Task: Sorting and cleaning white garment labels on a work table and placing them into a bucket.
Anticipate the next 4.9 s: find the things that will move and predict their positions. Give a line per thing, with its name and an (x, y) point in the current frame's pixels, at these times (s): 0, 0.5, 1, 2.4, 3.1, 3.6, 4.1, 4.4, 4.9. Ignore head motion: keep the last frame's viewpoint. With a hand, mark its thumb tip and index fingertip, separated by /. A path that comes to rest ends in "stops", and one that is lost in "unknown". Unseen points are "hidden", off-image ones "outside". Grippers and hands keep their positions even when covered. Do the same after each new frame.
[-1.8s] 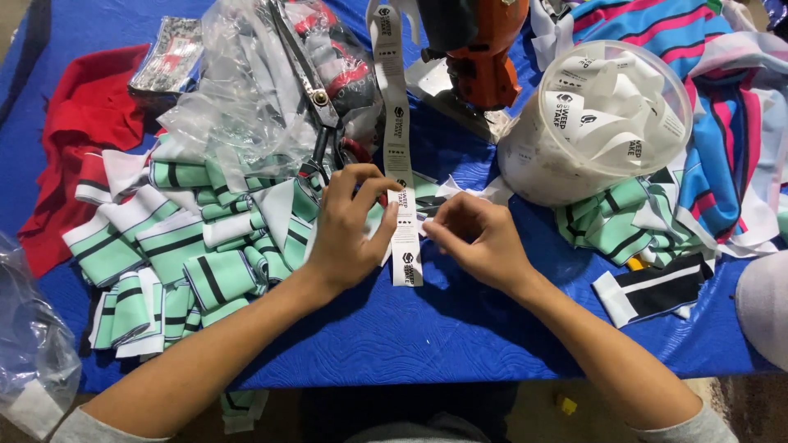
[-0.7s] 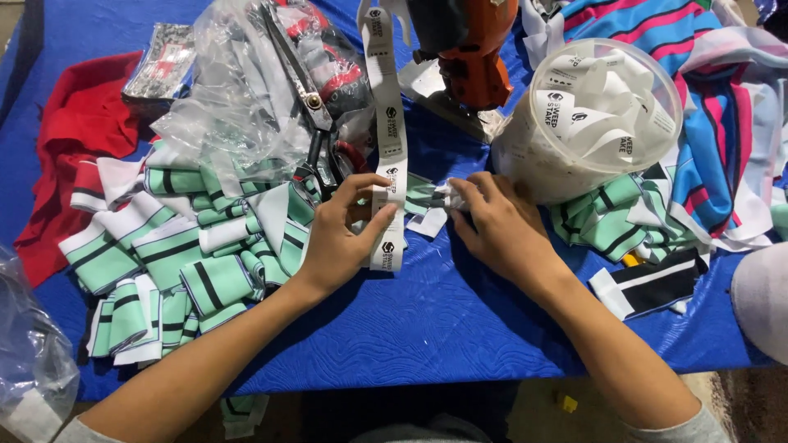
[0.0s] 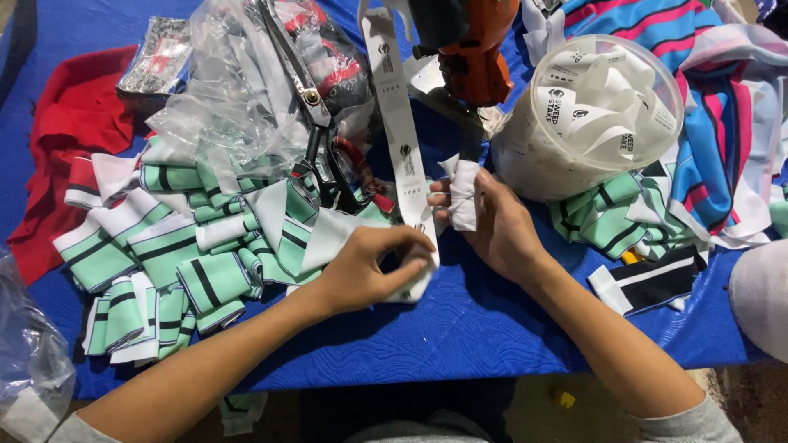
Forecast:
thread snips wrapped in white cloth: (463, 197) (474, 199) (467, 204) (442, 225) stops
left hand: (424, 261)/(436, 247) (407, 224)/(414, 188) (413, 234)/(415, 180) (407, 224)/(408, 186) (412, 235)/(416, 190) stops
right hand: (480, 174)/(449, 167) (452, 198)/(459, 196) (431, 204)/(445, 232) (435, 219)/(412, 220) (431, 225)/(411, 218) (431, 225)/(409, 221) (431, 226)/(410, 223) (430, 225)/(412, 230) (429, 227)/(416, 242)

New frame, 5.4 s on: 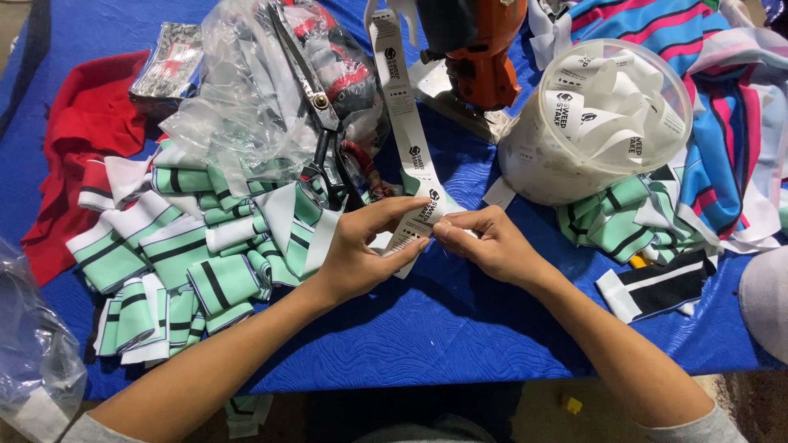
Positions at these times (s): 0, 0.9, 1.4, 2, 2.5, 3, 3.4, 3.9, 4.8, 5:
long white printed label strip: (412, 141) (411, 142) (411, 143) (412, 143) (412, 143) (401, 125) (409, 112) stops
thread snips wrapped in white cloth: (453, 230) (454, 230) (454, 230) (453, 230) (454, 230) (458, 191) stops
short white label piece: hidden hidden hidden hidden hidden hidden (422, 207) (425, 195) (432, 216) (452, 198)
left hand: (424, 242)/(429, 197) (426, 242)/(429, 199) (427, 243)/(431, 197) (427, 245)/(432, 200) (428, 245)/(433, 200) (382, 202)/(374, 153) (418, 234)/(402, 165) (435, 242)/(404, 174) (428, 230)/(428, 224) (429, 211)/(433, 196)
right hand: (435, 228)/(427, 248) (434, 226)/(443, 258) (432, 229)/(435, 258) (430, 228)/(439, 258) (430, 229)/(447, 261) (447, 202)/(454, 168) (438, 227)/(452, 214) (440, 227)/(431, 197) (448, 218)/(448, 213) (492, 194)/(493, 186)

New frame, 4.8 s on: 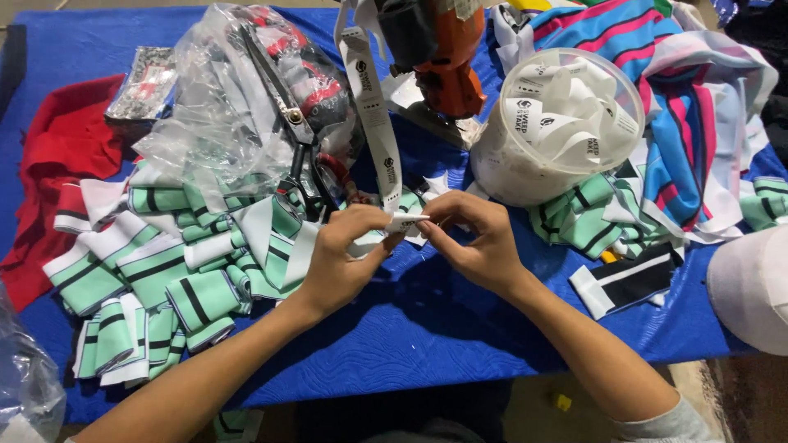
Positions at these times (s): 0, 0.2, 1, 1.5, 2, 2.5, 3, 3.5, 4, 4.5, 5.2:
long white printed label strip: (378, 133) (378, 133) (378, 133) (378, 133) (378, 133) (386, 129) (385, 131) (391, 138) (380, 147) (383, 169) (392, 166)
thread snips wrapped in white cloth: (435, 190) (435, 190) (435, 190) (435, 190) (435, 190) (443, 178) (452, 165) (444, 206) (433, 224) (439, 268) (446, 212)
short white label piece: (405, 221) (422, 203) (582, 84) (550, 111) (565, 112) (590, 95) stops
left hand: (402, 236)/(401, 229) (401, 216)/(403, 202) (535, 122)/(531, 131) (551, 94)/(560, 101) (562, 95)/(531, 114) (427, 193)/(410, 172) (406, 214)/(406, 200) (398, 205)/(410, 182) (390, 201)/(357, 142) (389, 198)/(387, 173) (396, 209)/(386, 182)
right hand: (419, 222)/(419, 218) (457, 197)/(458, 189) (575, 131)/(579, 129) (544, 159)/(560, 125) (549, 138)/(576, 85) (432, 213)/(445, 191) (452, 184)/(459, 167) (413, 204)/(422, 213) (404, 241)/(417, 243) (412, 299)/(436, 291) (414, 215)/(421, 223)

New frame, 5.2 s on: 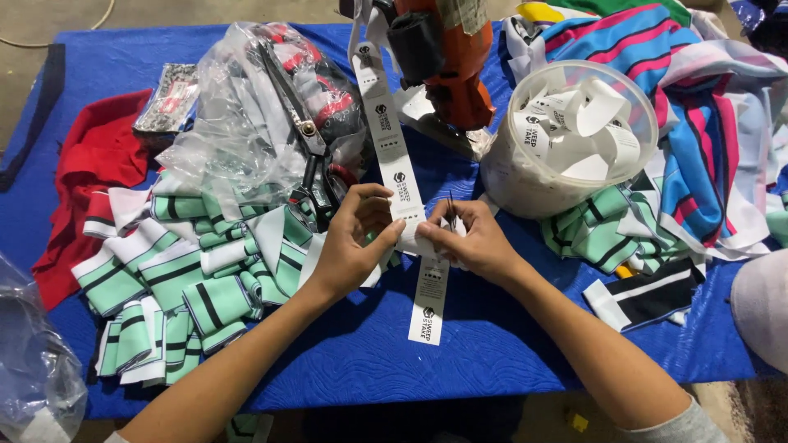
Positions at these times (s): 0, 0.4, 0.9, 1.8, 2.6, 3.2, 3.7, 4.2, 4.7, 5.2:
long white printed label strip: (399, 178) (397, 180) (374, 166) (398, 179) (407, 185) stops
thread snips wrapped in white cloth: (453, 224) (449, 238) (441, 235) stops
left hand: (401, 221)/(393, 194) (402, 232)/(400, 214) (378, 207)/(381, 190) (404, 233)/(412, 202) (406, 253)/(420, 218) stops
right hand: (420, 227)/(427, 235) (414, 249)/(425, 255) (419, 227)/(410, 218) (425, 231)/(414, 247) (422, 241)/(427, 265) stops

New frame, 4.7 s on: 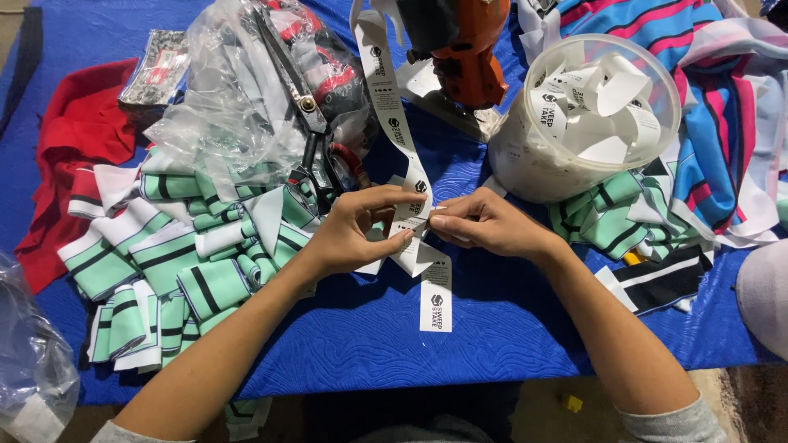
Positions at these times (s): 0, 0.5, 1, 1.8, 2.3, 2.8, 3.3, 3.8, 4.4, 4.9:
right hand: (427, 223)/(442, 252) (427, 223)/(437, 251) (429, 225)/(422, 245) (430, 223)/(430, 248) (424, 222)/(443, 252) stops

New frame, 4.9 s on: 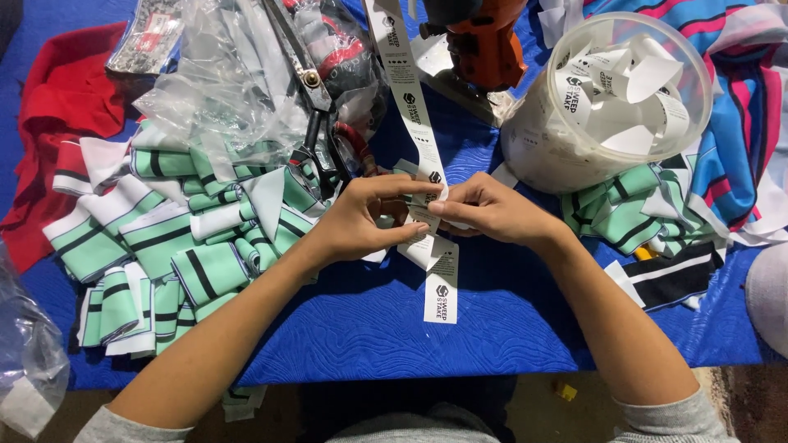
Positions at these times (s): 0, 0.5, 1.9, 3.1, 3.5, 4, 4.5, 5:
long white printed label strip: (427, 153) (428, 151) (400, 100) stops
thread snips wrapped in white cloth: (451, 218) (452, 218) hidden hidden hidden hidden hidden (481, 185)
longer white label piece: hidden hidden (444, 221) (430, 190) (439, 184) (439, 184) (419, 200) (545, 148)
left hand: (427, 230)/(445, 183) (427, 230)/(443, 183) (429, 211)/(405, 124) (432, 214)/(415, 168) (425, 206)/(437, 177) (421, 209)/(439, 163) (409, 193)/(427, 180) (434, 213)/(440, 181)
right hand: (431, 213)/(454, 244) (431, 214)/(457, 244) (433, 185)/(426, 185) (449, 174)/(448, 178) (458, 167)/(462, 157) (450, 181)/(453, 151) (441, 214)/(414, 210) (548, 136)/(561, 136)

